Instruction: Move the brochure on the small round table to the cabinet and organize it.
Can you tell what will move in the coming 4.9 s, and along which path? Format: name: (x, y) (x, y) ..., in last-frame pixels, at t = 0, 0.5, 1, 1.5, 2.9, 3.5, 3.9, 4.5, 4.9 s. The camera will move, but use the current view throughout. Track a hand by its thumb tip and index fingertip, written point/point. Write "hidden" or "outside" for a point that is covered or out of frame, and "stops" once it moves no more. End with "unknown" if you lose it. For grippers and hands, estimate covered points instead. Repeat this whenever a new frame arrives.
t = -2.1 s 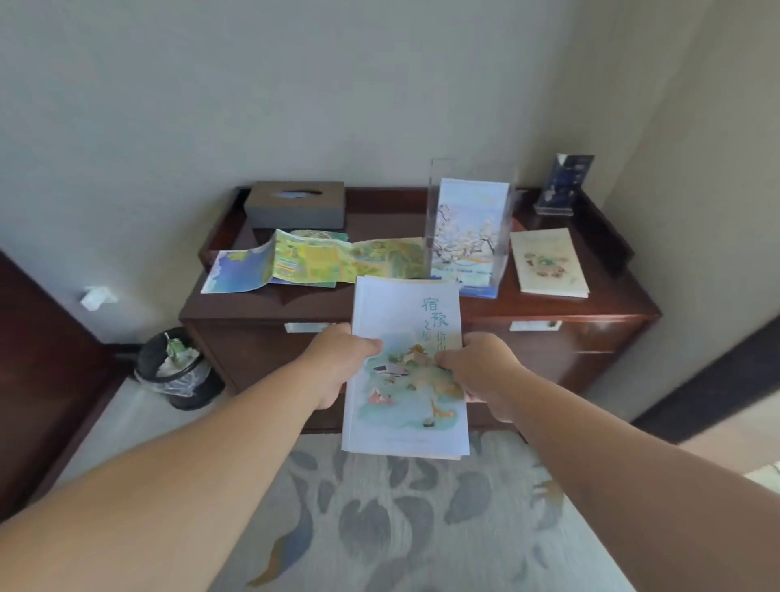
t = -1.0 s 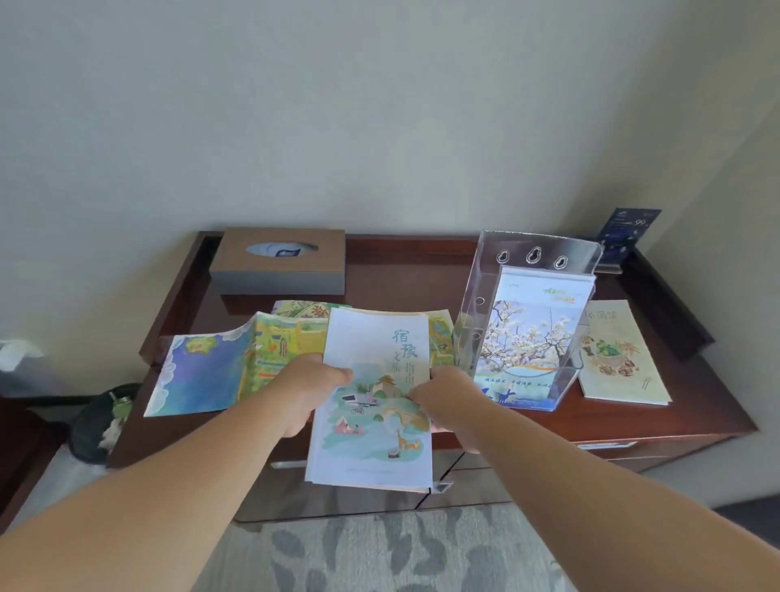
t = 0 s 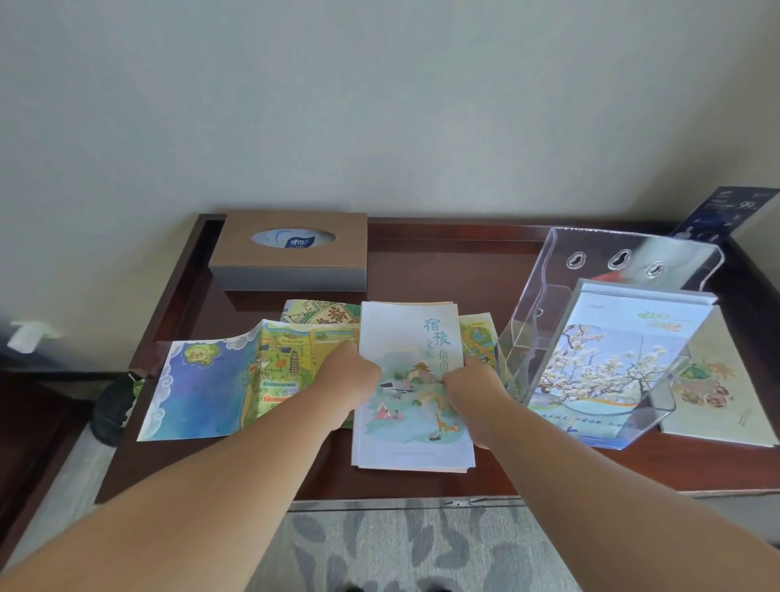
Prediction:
stack of white illustrated brochures: (412, 385) (418, 378) (426, 369) stops
blue and green fold-out map: (305, 369) (305, 369) (315, 376) (324, 369) (294, 331) (293, 360) (321, 353) (302, 350) (291, 398)
left hand: (368, 370)/(377, 360) (375, 365)/(377, 360) (278, 341)/(264, 311) (275, 307)/(284, 298) (227, 211)/(249, 200) (269, 253)/(278, 237) (300, 335)/(289, 325) (239, 338)/(242, 335) (249, 376)/(231, 348)
right hand: (449, 401)/(442, 391) (434, 378)/(470, 336) (348, 427)/(345, 374) (366, 425)/(372, 372) (338, 420)/(346, 353) (341, 342)/(334, 330) (360, 340)/(369, 332) (340, 395)/(343, 381) (305, 430)/(311, 356)

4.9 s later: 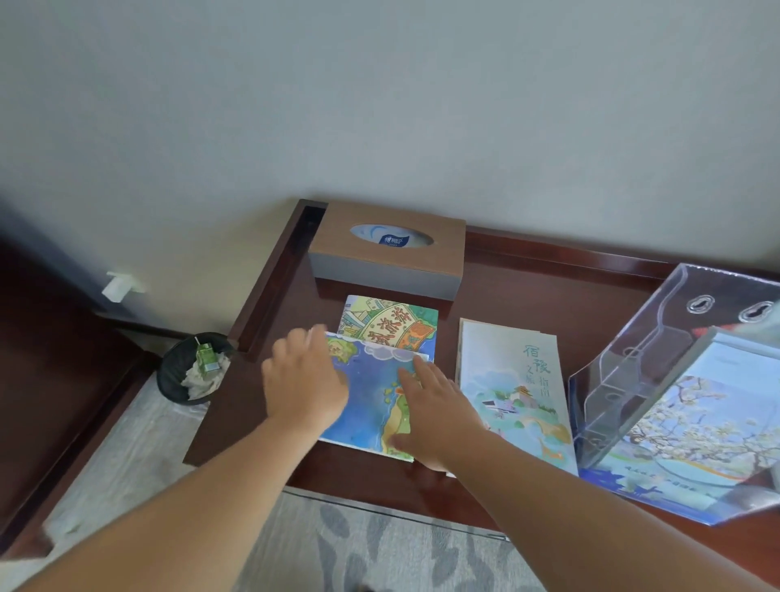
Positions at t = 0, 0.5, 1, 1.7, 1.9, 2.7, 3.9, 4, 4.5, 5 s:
blue and green fold-out map: (369, 397) (369, 400) (372, 400) (364, 399) (359, 398) (481, 372) (499, 372) (503, 371) (504, 372) (510, 377)
colorful map sleeve with Chinese title: (388, 327) (388, 327) (388, 327) (388, 327) (388, 327) (376, 356) (358, 371) (360, 372) (365, 380) (355, 379)
left hand: (334, 367)/(320, 336) (367, 389)/(341, 343) (375, 384)/(347, 342) (345, 373)/(325, 339) (318, 355)/(301, 342) (399, 376)/(378, 345) (411, 408)/(381, 351) (407, 407)/(382, 353) (361, 422)/(388, 363) (427, 427)/(400, 348)
right hand: (384, 433)/(397, 358) (387, 438)/(397, 361) (389, 443)/(409, 360) (397, 430)/(415, 348) (392, 435)/(416, 353) (544, 370)/(529, 358) (561, 369)/(547, 358) (565, 367)/(552, 357) (566, 370)/(553, 357) (577, 376)/(559, 364)

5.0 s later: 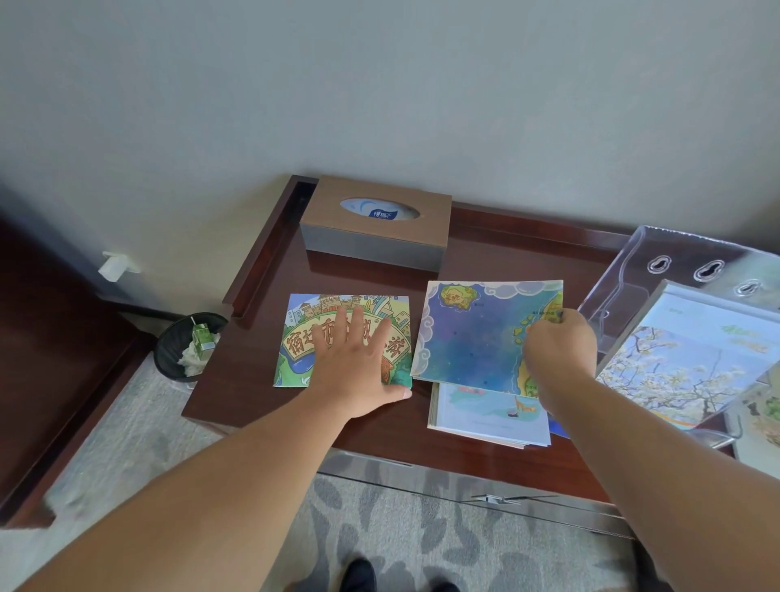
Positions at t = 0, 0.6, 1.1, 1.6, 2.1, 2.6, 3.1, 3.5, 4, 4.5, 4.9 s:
blue and green fold-out map: (487, 337) (494, 333) (487, 329) (453, 361) (435, 363) (412, 351) (364, 392) hidden hidden hidden hidden
colorful map sleeve with Chinese title: (344, 342) (345, 343) (343, 339) (336, 336) (335, 338) (339, 332) (356, 344) (365, 318) (372, 297) (371, 312) (364, 342)
left hand: (411, 385)/(386, 313) (421, 364)/(394, 317) (380, 327)/(371, 342) (363, 312)/(357, 327) (364, 309)/(362, 323) (376, 312)/(362, 327) (357, 331)/(314, 295) (318, 277)/(309, 272) (312, 281)/(322, 266) (318, 292)/(325, 278) (325, 320)/(306, 302)
right hand: (548, 334)/(533, 324) (557, 331)/(542, 325) (551, 326)/(532, 320) (498, 364)/(489, 354) (493, 345)/(481, 343) (439, 330)/(445, 308) (401, 334)/(400, 336) (422, 314)/(417, 305) (424, 304)/(420, 292) (429, 319)/(422, 311) (412, 350)/(423, 316)

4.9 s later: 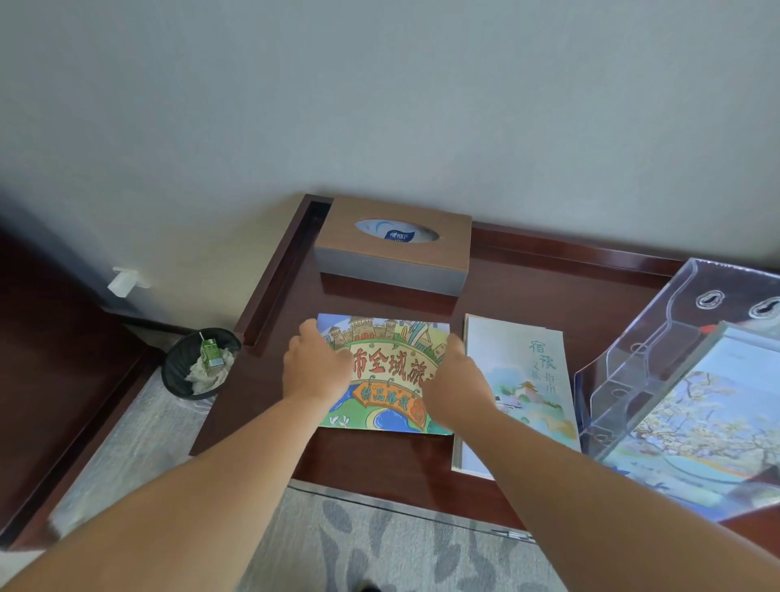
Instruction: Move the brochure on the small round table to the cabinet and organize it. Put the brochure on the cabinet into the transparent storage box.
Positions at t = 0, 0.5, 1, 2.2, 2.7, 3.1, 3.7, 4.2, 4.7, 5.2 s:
colorful map sleeve with Chinese title: (381, 372) (374, 383) (379, 384) (347, 364) (347, 364) (347, 364) hidden hidden hidden hidden
left hand: (340, 350)/(320, 329) (398, 363)/(388, 330) (384, 372)/(357, 327) (513, 368)/(513, 351) (690, 524)/(676, 532) outside outside outside outside outside
right hand: (434, 384)/(445, 346) (392, 411)/(403, 332) (415, 426)/(418, 333) (541, 401)/(534, 367) outside/(763, 520) outside outside outside outside outside

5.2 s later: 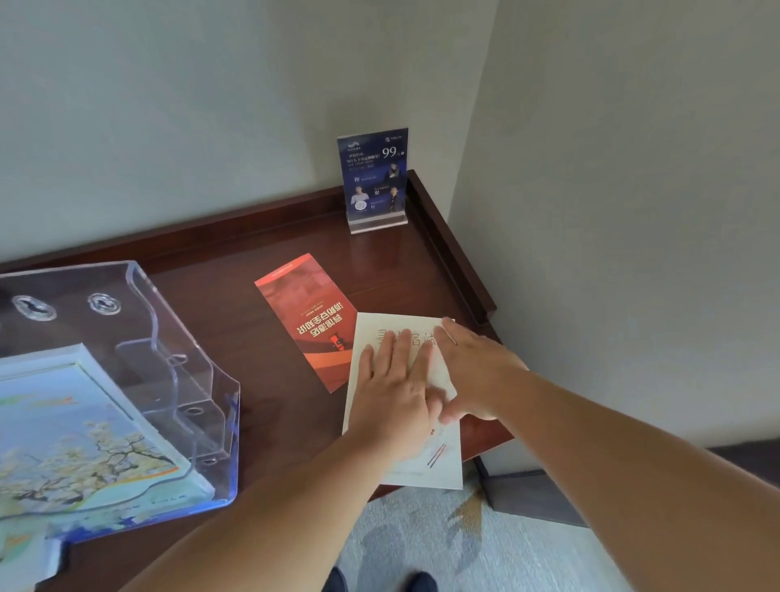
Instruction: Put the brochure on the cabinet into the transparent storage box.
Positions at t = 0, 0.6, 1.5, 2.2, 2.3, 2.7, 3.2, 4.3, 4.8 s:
red fire safety leaflet: (312, 320) (312, 320) (315, 330) (295, 284) (298, 282) (342, 279) (391, 341) (410, 388) (407, 388)
left hand: (434, 387)/(423, 338) (435, 428)/(416, 376) (334, 325)/(349, 294) (303, 254)/(316, 251) (301, 244)/(315, 243) (319, 236)/(323, 236) (365, 322)/(367, 330) (430, 401)/(415, 356) (435, 438)/(408, 375)
right hand: (439, 414)/(434, 320) (438, 408)/(440, 314) (407, 426)/(402, 330) (380, 372)/(394, 307) (372, 349)/(395, 308) (375, 278)/(371, 279) (428, 316)/(430, 294) (433, 400)/(436, 313) (424, 417)/(426, 323)

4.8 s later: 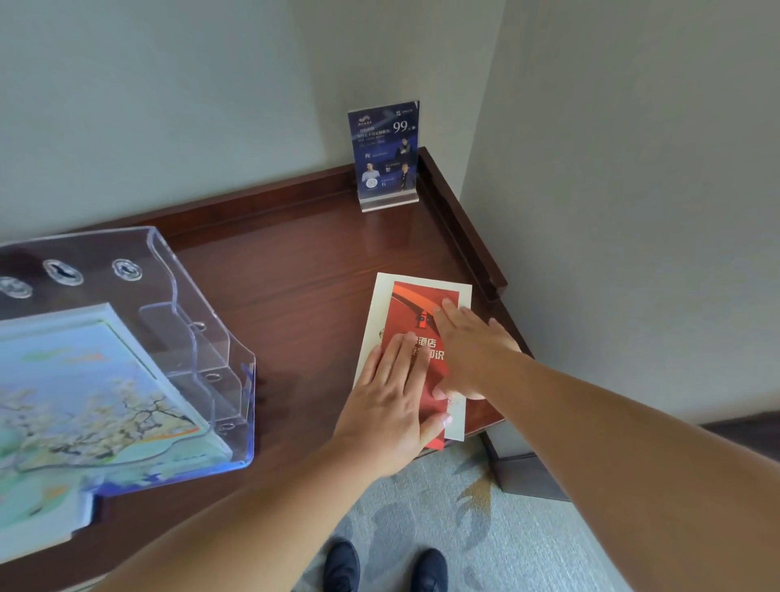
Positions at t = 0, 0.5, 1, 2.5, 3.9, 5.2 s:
red fire safety leaflet: (417, 361) (414, 363) (422, 364) (35, 401) (93, 414) (93, 414)
left hand: (444, 409)/(418, 349) (396, 340)/(384, 319) (388, 349)/(398, 358) outside outside outside
right hand: (433, 390)/(436, 299) (419, 399)/(427, 336) (434, 355)/(440, 307) (93, 359)/(87, 365) (17, 458)/(29, 462) outside

